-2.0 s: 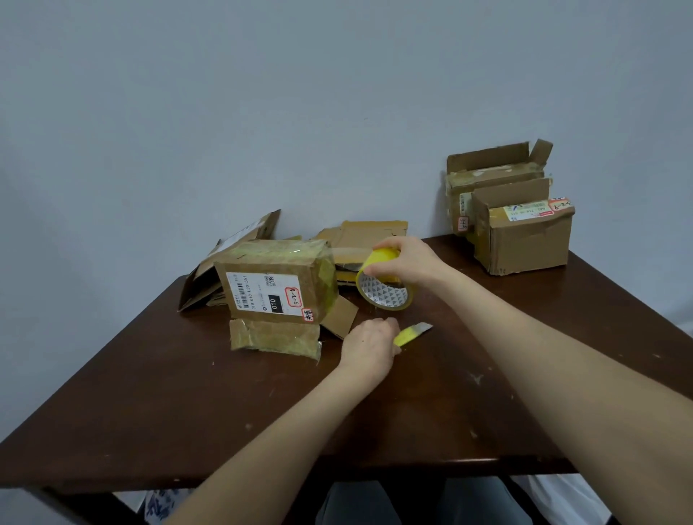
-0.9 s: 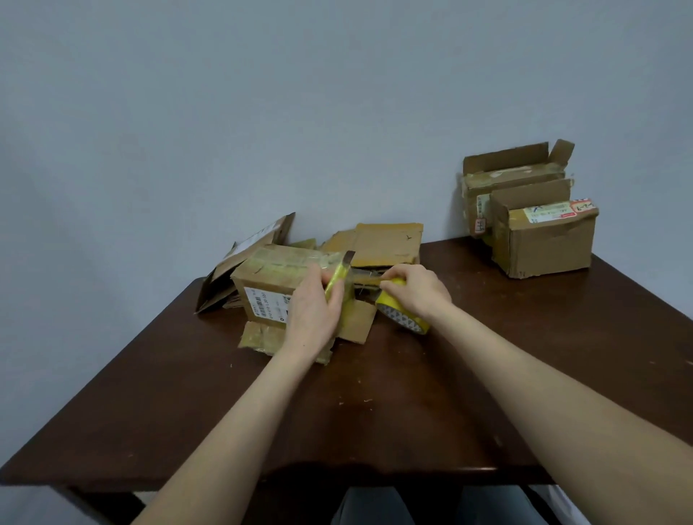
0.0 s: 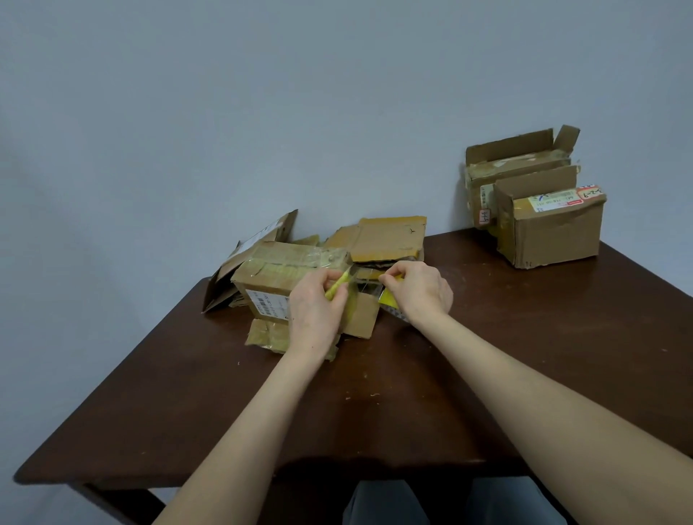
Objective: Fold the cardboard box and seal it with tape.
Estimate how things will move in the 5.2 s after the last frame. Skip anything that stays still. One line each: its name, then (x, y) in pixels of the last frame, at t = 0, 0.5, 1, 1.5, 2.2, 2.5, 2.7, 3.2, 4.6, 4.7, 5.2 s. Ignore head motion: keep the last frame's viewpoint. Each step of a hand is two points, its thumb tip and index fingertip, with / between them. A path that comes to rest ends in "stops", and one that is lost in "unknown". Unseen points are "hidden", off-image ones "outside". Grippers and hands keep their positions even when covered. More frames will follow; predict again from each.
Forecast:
cardboard box with clear tape and white label: (286, 290) (286, 290) (286, 290) (286, 290) (286, 290) (286, 290) (286, 290) (286, 290) (275, 292) (269, 291) (282, 299)
yellow tape roll: (395, 303) (395, 302) (398, 307) (398, 306) (440, 295) (477, 287) (482, 286) (476, 285) (512, 303) stops
yellow utility knife: (339, 285) (346, 284) (354, 288) (346, 289) (403, 313) (438, 335) stops
left hand: (342, 282)/(340, 274) (348, 283)/(347, 284) (351, 287)/(351, 288) (342, 292)/(343, 294) (406, 309)/(400, 302) (441, 278)/(439, 270) (466, 252)/(454, 235) (459, 247)/(459, 250) (253, 236)/(246, 236) (272, 247)/(258, 253) (251, 258)/(246, 276)
right hand: (385, 269)/(385, 274) (384, 269)/(385, 274) (385, 272)/(384, 279) (386, 269)/(386, 276) (430, 251)/(428, 260) (467, 244)/(465, 251) (471, 244)/(469, 251) (465, 258)/(474, 239) (288, 239)/(311, 223) (293, 253)/(325, 234) (322, 262)/(328, 284)

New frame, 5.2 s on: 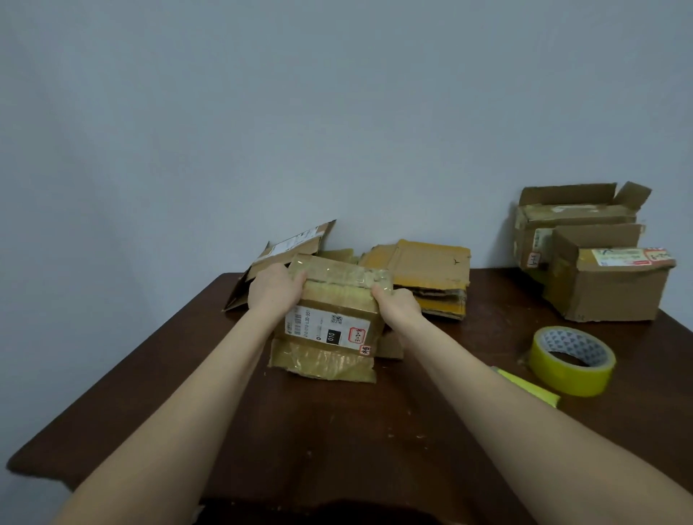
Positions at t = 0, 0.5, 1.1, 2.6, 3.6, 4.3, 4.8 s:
cardboard box with clear tape and white label: (334, 316) (439, 231) (679, 214) (664, 306) stops
small cardboard box with orange-edged flaps: (420, 265) (420, 265) (420, 265) (427, 264) (381, 318) (372, 343) (359, 349)
left hand: (300, 266)/(289, 283) (395, 162)/(369, 195) (586, 245)/(581, 209) (398, 270)/(385, 253) (368, 341)/(333, 287) (332, 287)/(325, 281) (312, 294)/(328, 286)
right hand: (373, 281)/(373, 305) (492, 225)/(498, 202) outside (459, 275)/(484, 270) (403, 344)/(433, 288) (412, 293)/(420, 271) (378, 317)/(373, 283)

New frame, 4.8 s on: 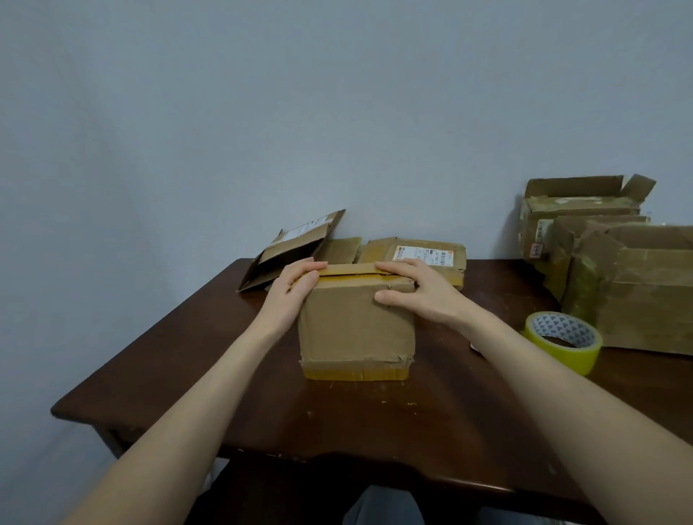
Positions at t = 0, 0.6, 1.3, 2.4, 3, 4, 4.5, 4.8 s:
yellow tape roll: (562, 342) (562, 342) (562, 342) (537, 335) (405, 267) (389, 266) stops
small cardboard box with orange-edged flaps: (356, 322) (378, 329) (376, 332) (391, 332) (388, 327) (401, 334) (401, 334) (409, 337)
left hand: (316, 271)/(330, 264) (341, 284)/(351, 272) (377, 310)/(380, 268) (392, 312)/(395, 277) (357, 241)/(364, 247) (318, 265)/(319, 283) (341, 305)/(342, 318) (386, 300)/(376, 266)
right hand: (374, 292)/(372, 263) (392, 295)/(389, 276) (381, 309)/(384, 268) (546, 326)/(531, 323) (391, 226)/(386, 241) (369, 246)/(384, 230) (368, 252)/(374, 230) (382, 254)/(385, 219)

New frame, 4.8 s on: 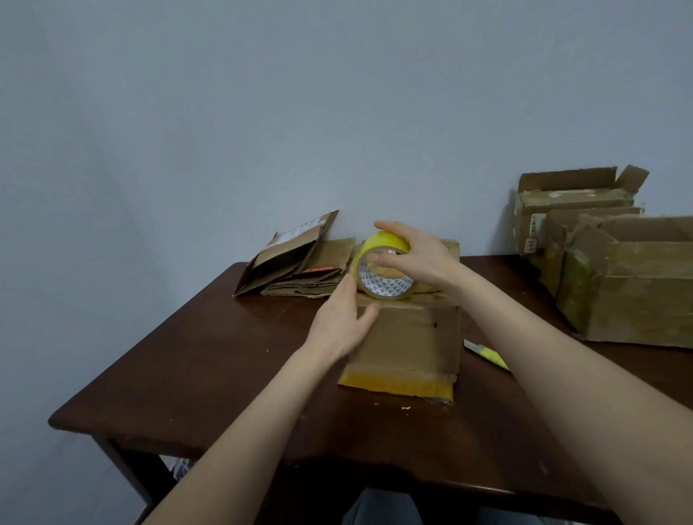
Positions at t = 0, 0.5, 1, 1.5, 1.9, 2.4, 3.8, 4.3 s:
yellow tape roll: (383, 266) (435, 265) (425, 264) (460, 264) (480, 307) (471, 308) (461, 314) (455, 315)
small cardboard box with orange-edged flaps: (401, 338) (403, 334) (405, 334) (396, 329) (397, 327) (386, 328) (355, 312) (358, 313)
left hand: (376, 302)/(366, 267) (369, 307)/(363, 273) (417, 313)/(401, 275) (385, 305)/(389, 274) (414, 307)/(400, 273) (408, 307)/(383, 275) (400, 296)/(399, 264) (418, 290)/(412, 264)
right hand: (370, 255)/(373, 220) (413, 244)/(418, 226) (416, 254)/(429, 244) (438, 243)/(457, 234) (456, 293)/(468, 279) (450, 290)/(464, 281) (453, 280)/(452, 288) (498, 375)/(519, 353)

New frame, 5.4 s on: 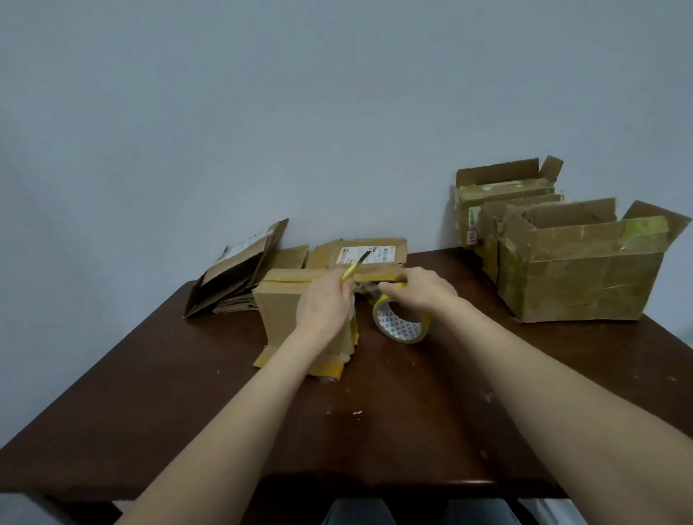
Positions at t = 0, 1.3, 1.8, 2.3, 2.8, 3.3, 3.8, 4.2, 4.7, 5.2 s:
yellow tape roll: (402, 315) (403, 323) (400, 323) (399, 323) (426, 320) (442, 310) (453, 300) (449, 292) (453, 324) (453, 324)
yellow utility knife: (353, 267) (357, 298) (364, 299) (362, 305) (363, 325) (376, 359) stops
small cardboard box with orange-edged flaps: (301, 320) (301, 320) (301, 320) (301, 320) (301, 320) (301, 320) (301, 320) (301, 320) (301, 320) (285, 324)
left hand: (349, 273)/(349, 282) (357, 301)/(353, 296) (363, 298)/(356, 295) (355, 305)/(352, 302) (358, 323)/(353, 322) (437, 274)/(427, 258) (442, 269)/(443, 272) (443, 268)/(435, 275) (288, 236)/(295, 232) (273, 278)/(259, 297)
right hand: (377, 287)/(393, 288) (393, 287)/(391, 290) (393, 289)/(388, 293) (391, 291)/(385, 295) (418, 279)/(414, 282) (441, 269)/(436, 271) (446, 283)/(453, 265) (447, 278)/(449, 260) (391, 271)/(393, 265) (301, 287)/(340, 264)

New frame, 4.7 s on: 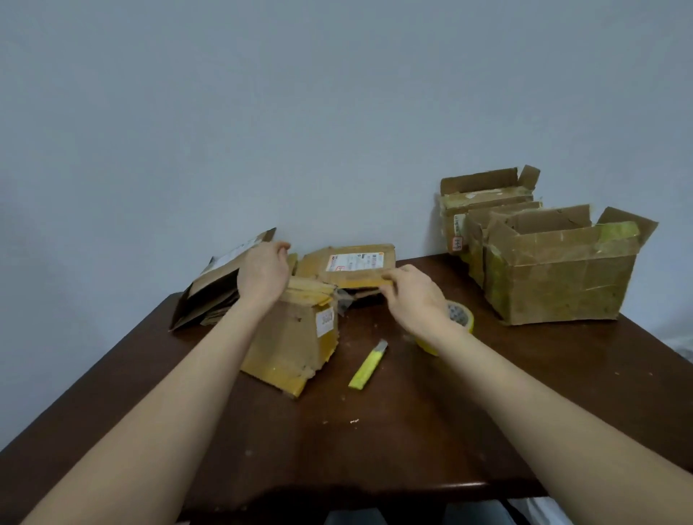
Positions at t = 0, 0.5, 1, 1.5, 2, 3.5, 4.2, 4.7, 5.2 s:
small cardboard box with orange-edged flaps: (292, 330) (272, 333) (279, 337) (279, 342) (272, 325) (109, 340) stops
flattened brown box with white stripe and label: (217, 278) (217, 278) (217, 278) (217, 278) (217, 278) (217, 278) (217, 278) (238, 259) (241, 258)
left hand: (279, 245)/(285, 241) (263, 288)/(248, 307) (249, 290)/(243, 306) (243, 298)/(247, 314) (254, 283)/(234, 288) (82, 371)/(65, 374) (180, 303)/(171, 279) (200, 264)/(189, 251) (176, 240)/(147, 257)
right hand: (382, 278)/(383, 272) (292, 296)/(330, 272) (310, 291)/(318, 305) (307, 294)/(319, 316) (292, 281)/(322, 275) (147, 349)/(152, 331) (219, 288)/(223, 291) (267, 255)/(261, 252) (307, 271)/(303, 254)

